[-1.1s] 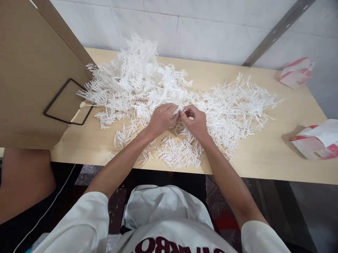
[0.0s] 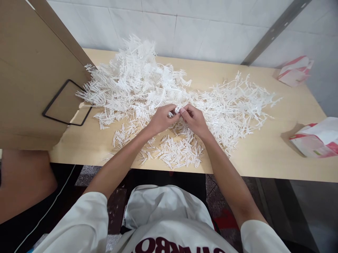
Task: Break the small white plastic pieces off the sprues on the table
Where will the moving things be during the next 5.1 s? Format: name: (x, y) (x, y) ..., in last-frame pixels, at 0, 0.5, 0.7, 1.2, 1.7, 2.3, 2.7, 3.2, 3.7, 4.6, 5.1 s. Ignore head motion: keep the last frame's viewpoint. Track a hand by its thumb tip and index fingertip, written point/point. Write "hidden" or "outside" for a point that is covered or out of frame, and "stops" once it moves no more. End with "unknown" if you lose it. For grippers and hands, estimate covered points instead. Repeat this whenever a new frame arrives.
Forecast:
white plastic sprue with small pieces: (178, 110) (179, 109) (179, 105) (177, 107) (179, 108) (179, 105) (179, 108) (178, 110) (179, 107) (180, 111) (180, 103)
left hand: (179, 114)/(173, 118) (178, 112)/(174, 116) (179, 106)/(178, 106) (184, 110)/(177, 110) (179, 112)/(179, 113) (176, 104)/(172, 104) (182, 111)/(182, 112) (179, 112)/(177, 116) (177, 107)/(176, 110) (181, 115)/(178, 119) (176, 102)/(175, 102)
right hand: (181, 110)/(182, 116) (185, 107)/(186, 113) (189, 105)/(186, 104) (179, 111)/(180, 110) (181, 110)/(182, 113) (188, 106)/(183, 105) (180, 109)/(179, 107) (180, 112)/(179, 115) (183, 109)/(181, 104) (181, 109)/(183, 117) (189, 106)/(186, 105)

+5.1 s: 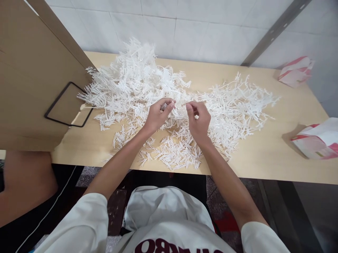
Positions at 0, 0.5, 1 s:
right hand: (188, 107)/(185, 106) (174, 115)/(175, 106) (185, 109)/(179, 105)

